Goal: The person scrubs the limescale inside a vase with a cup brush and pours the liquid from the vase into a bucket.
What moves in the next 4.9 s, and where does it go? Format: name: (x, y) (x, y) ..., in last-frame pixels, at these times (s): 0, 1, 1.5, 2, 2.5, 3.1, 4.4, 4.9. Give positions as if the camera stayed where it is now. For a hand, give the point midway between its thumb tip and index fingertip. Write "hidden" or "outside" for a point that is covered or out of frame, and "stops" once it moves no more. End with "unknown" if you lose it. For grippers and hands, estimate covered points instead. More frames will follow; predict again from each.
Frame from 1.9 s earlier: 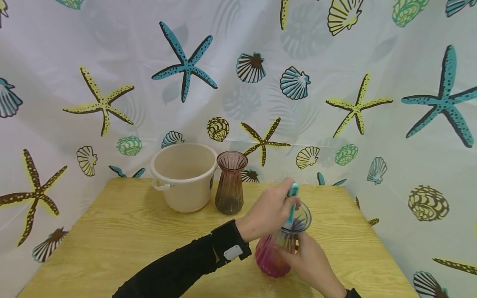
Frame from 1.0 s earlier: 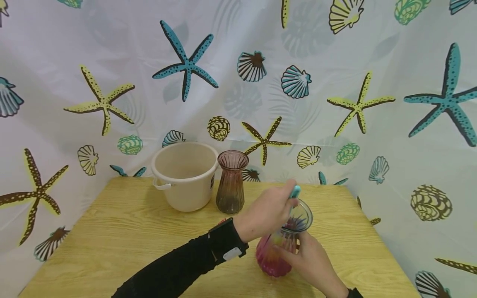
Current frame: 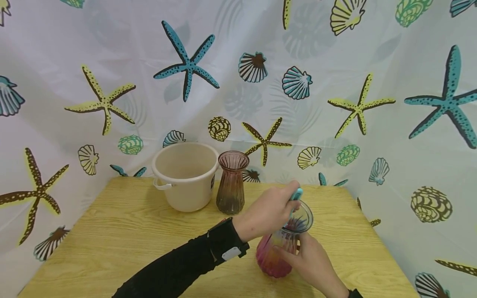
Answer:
blue and pink glass vase: (282, 242) (282, 242) (283, 242) (283, 242) (280, 240) (275, 240) (268, 239) (268, 239)
cup brush with teal handle and yellow sponge: (281, 228) (289, 230) (283, 228) (290, 230) (281, 224) (270, 224) (260, 217) (260, 214)
left hand: (296, 200) (300, 200) (296, 200) (298, 199) (285, 193) (267, 192) (249, 179) (249, 177)
right hand: (280, 230) (280, 231) (281, 230) (279, 227) (276, 225) (268, 225) (262, 223) (262, 223)

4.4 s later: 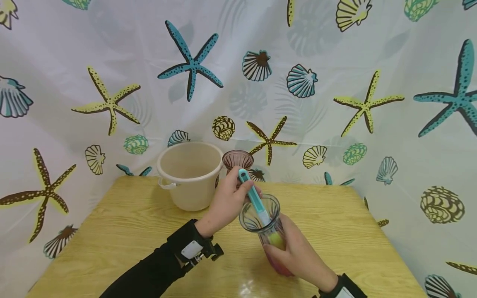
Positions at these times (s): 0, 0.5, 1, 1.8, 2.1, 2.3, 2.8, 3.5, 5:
cup brush with teal handle and yellow sponge: (265, 217) (264, 215) (266, 220) (265, 214) (270, 224) (273, 227) (275, 227) (269, 217) (266, 217)
left hand: (253, 179) (253, 177) (259, 186) (256, 176) (266, 194) (271, 200) (268, 202) (260, 195) (262, 191)

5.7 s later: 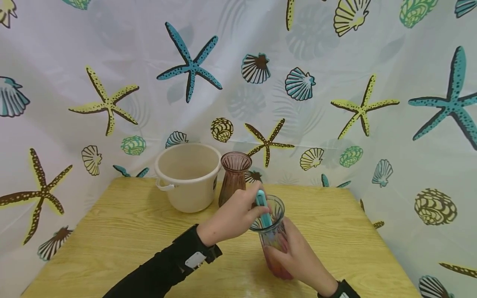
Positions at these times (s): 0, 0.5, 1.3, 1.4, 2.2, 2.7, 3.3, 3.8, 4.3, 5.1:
cup brush with teal handle and yellow sponge: (268, 228) (267, 222) (270, 221) (270, 223) (263, 207) (272, 223) (274, 227) (263, 208) (267, 208) (270, 228)
left hand: (267, 203) (262, 190) (264, 187) (265, 191) (254, 173) (267, 190) (268, 198) (250, 174) (256, 181) (264, 197)

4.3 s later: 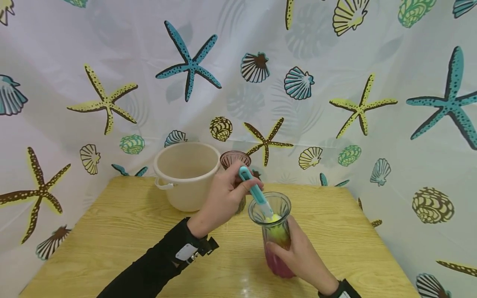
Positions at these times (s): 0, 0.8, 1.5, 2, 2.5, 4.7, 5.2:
cup brush with teal handle and yellow sponge: (265, 208) (269, 227) (264, 212) (269, 222) (274, 229) hidden (242, 174)
left hand: (255, 180) (263, 197) (251, 177) (262, 190) (272, 205) unknown

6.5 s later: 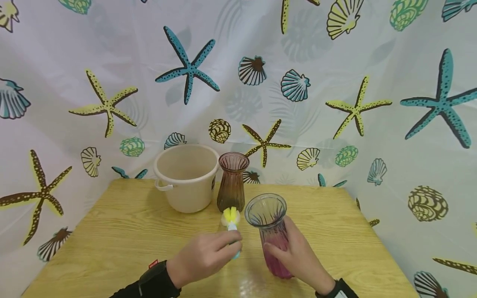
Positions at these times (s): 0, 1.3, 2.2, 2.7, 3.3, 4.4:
blue and pink glass vase: (275, 238) (277, 236) (248, 184) (238, 159) (226, 149) (233, 151)
cup brush with teal handle and yellow sponge: (233, 232) hidden (232, 257) stops
right hand: (269, 223) (270, 220) (242, 173) (226, 154) (220, 156) (223, 151)

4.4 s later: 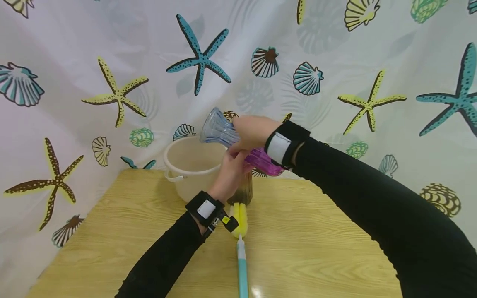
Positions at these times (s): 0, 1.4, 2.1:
blue and pink glass vase: (244, 145) (280, 174) (274, 176)
left hand: (251, 144) (272, 173) (264, 178)
right hand: (235, 144) (278, 166) (272, 168)

